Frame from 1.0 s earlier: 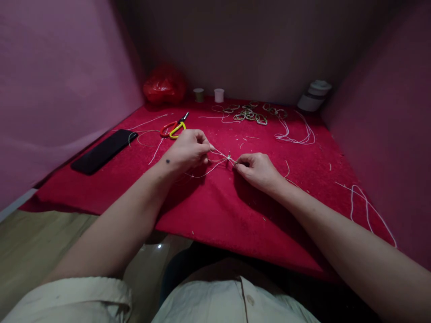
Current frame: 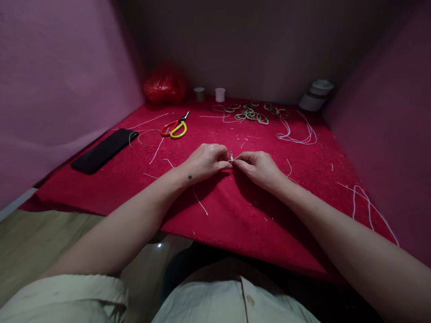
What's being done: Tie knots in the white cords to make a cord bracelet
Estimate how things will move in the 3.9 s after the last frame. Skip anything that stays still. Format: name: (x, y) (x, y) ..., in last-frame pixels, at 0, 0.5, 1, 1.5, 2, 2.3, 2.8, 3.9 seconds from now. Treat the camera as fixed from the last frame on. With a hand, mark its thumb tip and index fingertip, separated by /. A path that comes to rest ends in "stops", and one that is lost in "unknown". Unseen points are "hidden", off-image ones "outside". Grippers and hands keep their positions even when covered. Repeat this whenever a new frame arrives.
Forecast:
left hand: (229, 164)/(227, 163) (225, 164)/(226, 168) (230, 168)/(229, 171) (240, 181)/(238, 187) (219, 159)/(222, 157) (218, 164)/(223, 164) (224, 163)/(223, 166) (228, 164)/(223, 174)

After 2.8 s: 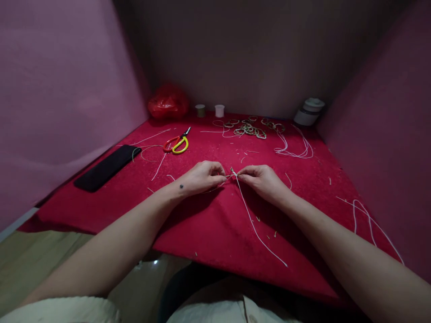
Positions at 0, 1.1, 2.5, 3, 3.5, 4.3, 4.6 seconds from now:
white knotted cord bracelet: (234, 175) (233, 178) (228, 182) stops
left hand: (226, 179)/(225, 181) (229, 180)/(225, 190) (218, 179)/(225, 176) (216, 182)/(226, 179) (220, 180)/(227, 177) (219, 192)/(218, 197) (218, 182)/(222, 186)
right hand: (240, 177)/(235, 181) (236, 185)/(230, 182) (235, 186)/(233, 189) (233, 184)/(224, 179) (232, 188)/(225, 185) (235, 184)/(228, 173) (235, 184)/(227, 175)

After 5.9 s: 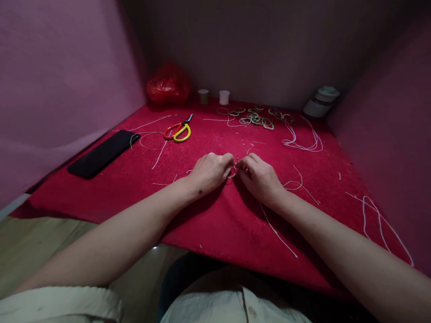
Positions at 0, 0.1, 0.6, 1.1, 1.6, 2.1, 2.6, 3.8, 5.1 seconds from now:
left hand: (230, 166)/(230, 167) (230, 167)/(231, 168) (227, 163)/(228, 162) (238, 173)/(239, 174) (236, 171)/(239, 177) (237, 171)/(239, 175) (239, 174)/(237, 179) (226, 176)/(227, 184) (237, 171)/(238, 175)
right hand: (241, 169)/(237, 169) (240, 169)/(237, 169) (242, 168)/(241, 173) (244, 169)/(244, 174) (243, 169)/(245, 174) (247, 172)/(243, 175) (247, 175)/(245, 175) (271, 153)/(276, 152) (252, 168)/(255, 169)

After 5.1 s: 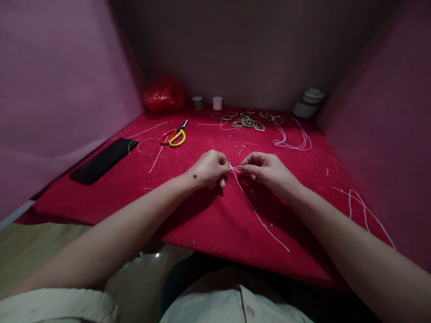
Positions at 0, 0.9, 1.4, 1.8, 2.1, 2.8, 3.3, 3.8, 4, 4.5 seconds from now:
left hand: (228, 171)/(229, 175) (230, 170)/(227, 175) (228, 170)/(226, 174) (230, 169)/(227, 175) (228, 170)/(227, 175) (229, 173)/(226, 179) (225, 193)/(224, 199) (219, 172)/(224, 168) (222, 174)/(225, 175) (223, 176)/(219, 183)
right hand: (241, 168)/(245, 168) (239, 170)/(235, 173) (237, 169)/(238, 173) (238, 173)/(237, 177) (238, 175)/(236, 180) (236, 169)/(237, 174) (233, 159)/(237, 167) (228, 166)/(233, 177) (229, 166)/(233, 177) (240, 166)/(236, 164)

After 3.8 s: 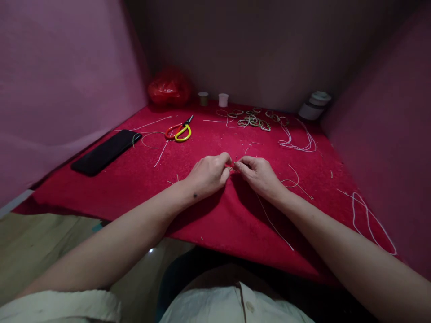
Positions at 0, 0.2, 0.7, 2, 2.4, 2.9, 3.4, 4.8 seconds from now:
left hand: (226, 169)/(230, 165) (228, 171)/(230, 172) (230, 173)/(226, 180) (231, 167)/(226, 179) (221, 171)/(212, 179) (220, 167)/(213, 168) (229, 167)/(229, 172) (231, 167)/(233, 172)
right hand: (236, 163)/(240, 174) (237, 163)/(240, 175) (248, 164)/(244, 161) (260, 169)/(258, 173) (280, 172)/(284, 178) (276, 170)/(278, 173) (270, 168)/(269, 167) (255, 186)/(253, 187)

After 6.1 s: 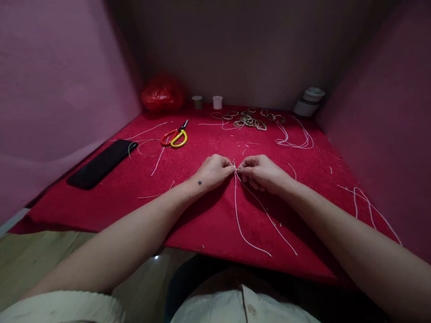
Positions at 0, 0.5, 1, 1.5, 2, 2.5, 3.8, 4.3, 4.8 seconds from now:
white knotted cord bracelet: (236, 171) (235, 169) (234, 170) (234, 170) (235, 170) (238, 174) (246, 167) stops
left hand: (235, 169)/(229, 177) (237, 167)/(228, 173) (234, 169)/(230, 175) (235, 169)/(230, 176) (234, 171)/(229, 177) (229, 196)/(225, 200) (240, 149)/(239, 140) (230, 163)/(230, 162) (254, 181)/(259, 186)
right hand: (236, 171)/(240, 174) (228, 168)/(241, 174) (237, 172)/(239, 174) (235, 172)/(237, 176) (242, 176)/(249, 180) (241, 179)/(243, 181) (246, 167)/(247, 170) (246, 168)/(245, 168) (243, 166)/(246, 169)

